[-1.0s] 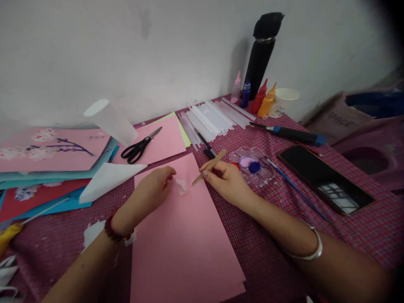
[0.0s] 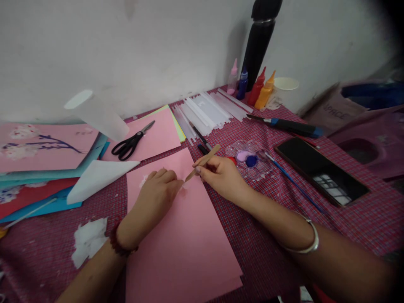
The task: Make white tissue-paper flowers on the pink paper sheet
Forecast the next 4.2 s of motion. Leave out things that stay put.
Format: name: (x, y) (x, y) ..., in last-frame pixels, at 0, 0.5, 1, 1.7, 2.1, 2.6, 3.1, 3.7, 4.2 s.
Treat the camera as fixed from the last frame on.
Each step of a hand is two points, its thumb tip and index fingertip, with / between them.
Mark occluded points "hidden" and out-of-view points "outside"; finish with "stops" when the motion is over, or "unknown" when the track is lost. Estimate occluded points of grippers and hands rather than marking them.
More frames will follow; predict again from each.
wooden stick tool: (202, 163) (198, 164) (195, 163) (193, 167) (190, 169) (194, 169) (195, 167) (194, 169) (179, 164)
small white tissue piece: hidden hidden hidden hidden hidden hidden (92, 263) (174, 189) (177, 188)
left hand: (181, 186)/(183, 186) (168, 185)/(180, 173) (167, 201)/(185, 179) (171, 184)/(173, 190) (140, 174)/(147, 176) (122, 252)/(125, 247) (100, 238)/(106, 244) (172, 194)/(174, 200) (174, 195)/(178, 197)
right hand: (197, 168)/(193, 168) (193, 170)/(189, 169) (189, 168)/(190, 169) (186, 171)/(187, 172) (187, 175)/(183, 174) (188, 175)/(186, 174) (188, 174)/(186, 172) (189, 175)/(185, 173) (175, 170)/(173, 174)

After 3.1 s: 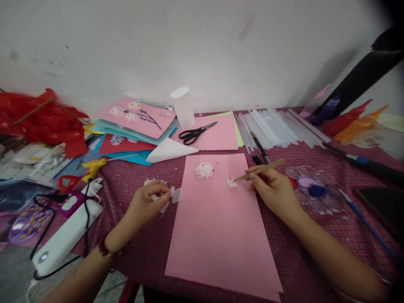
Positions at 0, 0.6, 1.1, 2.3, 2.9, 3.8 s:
wooden stick tool: (258, 171) (255, 172) (245, 163) (227, 161) (259, 168) (250, 175)
small white tissue piece: (165, 205) (226, 182) (230, 182) stops
small white tissue piece: (176, 195) (176, 195) (176, 195) (176, 195) (185, 191) (201, 184)
left hand: (169, 192)/(170, 198) (223, 186)/(221, 191) (224, 187)/(225, 190) (215, 185)/(224, 186) (208, 171)/(213, 173) (198, 185)/(196, 189)
right hand: (249, 174)/(245, 172) (250, 175)/(244, 173) (240, 166)/(236, 169) (227, 162)/(226, 167) (252, 170)/(249, 171) (243, 180)/(237, 180)

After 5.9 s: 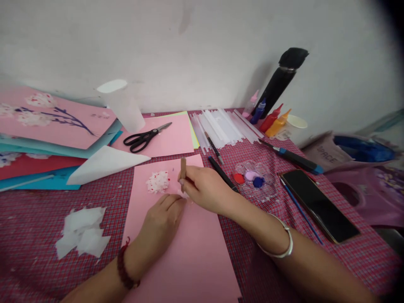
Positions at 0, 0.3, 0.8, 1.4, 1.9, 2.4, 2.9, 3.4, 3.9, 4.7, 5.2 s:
wooden stick tool: (183, 175) (183, 173) (181, 172) (192, 172) (198, 172) (209, 181) (217, 181) (195, 197) (198, 192) (181, 178) (182, 177)
small white tissue piece: hidden hidden hidden hidden (68, 275) (92, 252) (113, 229) (173, 198) (186, 194) hidden hidden
left hand: (182, 206)/(187, 208) (177, 200)/(183, 202) (180, 199)/(185, 199) (177, 196)/(180, 198) (130, 193)/(135, 190) (87, 252)/(108, 234) (118, 227)/(108, 237) (164, 199)/(169, 202) (179, 196)/(181, 201) (182, 206)/(185, 211) (181, 212)/(188, 217)
right hand: (183, 180)/(182, 185) (183, 179)/(182, 184) (182, 179)/(181, 182) (189, 177)/(189, 182) (196, 176)/(195, 177) (204, 185)/(202, 183) (207, 184)/(206, 183) (191, 199)/(183, 200) (197, 193)/(190, 192) (179, 183)/(180, 185) (182, 183)/(181, 186)

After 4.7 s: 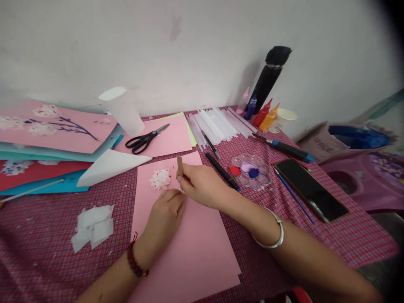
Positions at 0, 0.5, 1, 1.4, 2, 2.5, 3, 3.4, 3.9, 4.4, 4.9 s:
wooden stick tool: (181, 173) (182, 172) (181, 171) (181, 172) (197, 166) (198, 164) (203, 157) (192, 171) (195, 170) (199, 164) (191, 172)
small white tissue piece: hidden hidden (182, 192) (184, 193) (188, 188) (182, 189) (158, 200) (171, 190) (179, 190) (189, 188) (189, 189)
left hand: (184, 199)/(187, 203) (183, 204)/(190, 208) (176, 197)/(178, 196) (177, 199)/(181, 199) (181, 191)/(184, 196) (175, 187)/(179, 198) (147, 204)/(157, 202) (164, 198)/(170, 191) (165, 200)/(175, 190) (168, 198)/(185, 190) (170, 199)/(188, 189)
right hand: (180, 176)/(180, 179) (182, 177)/(181, 180) (181, 176)/(182, 179) (180, 176)/(182, 179) (194, 171)/(194, 172) (195, 166)/(195, 167) (197, 159)/(197, 160) (188, 175)/(187, 178) (193, 175)/(191, 177) (196, 170)/(193, 171) (189, 176)/(187, 179)

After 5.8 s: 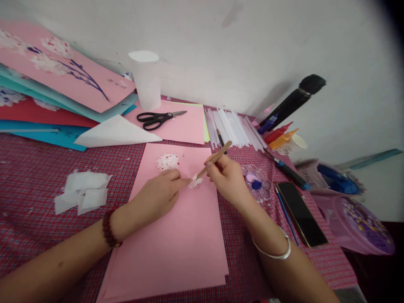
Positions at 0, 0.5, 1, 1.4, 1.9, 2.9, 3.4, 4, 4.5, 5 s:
wooden stick tool: (213, 160) (207, 166) (211, 165) (211, 163) (219, 160) (223, 161) (223, 161) (227, 162) (225, 162) (224, 164)
small white tissue piece: hidden hidden hidden hidden hidden hidden (68, 202) (87, 189) (78, 176) (79, 180)
left hand: (176, 190)/(194, 184) (176, 187)/(192, 185) (174, 178)/(176, 180) (189, 186)/(190, 177) (193, 179)/(197, 169) (100, 178)/(85, 195) (69, 206)/(75, 200) (86, 191)/(84, 201) (82, 179)/(70, 188) (89, 186)/(71, 203)
right hand: (209, 164)/(206, 166) (204, 168)/(201, 170) (208, 167)/(205, 169) (208, 165)/(205, 166) (214, 161)/(212, 163) (218, 161)/(218, 162) stops

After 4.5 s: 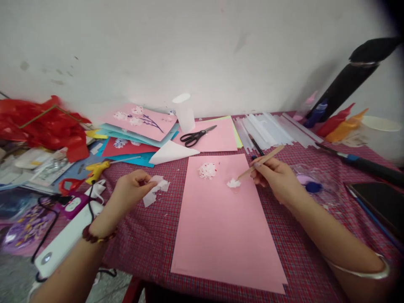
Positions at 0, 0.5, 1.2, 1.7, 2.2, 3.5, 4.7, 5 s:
wooden stick tool: (260, 162) (259, 164) (261, 162) (260, 164) (257, 162) (253, 170) (246, 176) (251, 171)
small white tissue piece: (155, 180) (155, 184) (156, 200) (154, 196) hidden (229, 184) (231, 187) (233, 186)
left hand: (157, 182)/(152, 188) (161, 187)/(152, 198) (154, 207)/(155, 209) (149, 202)/(150, 208) unknown
right hand: (253, 162)/(252, 164) (252, 163)/(251, 165) (253, 164)/(252, 166) (252, 164)/(250, 166) (253, 164)/(252, 165) (247, 176)/(240, 174) (243, 178)/(239, 180) (247, 174)/(243, 175)

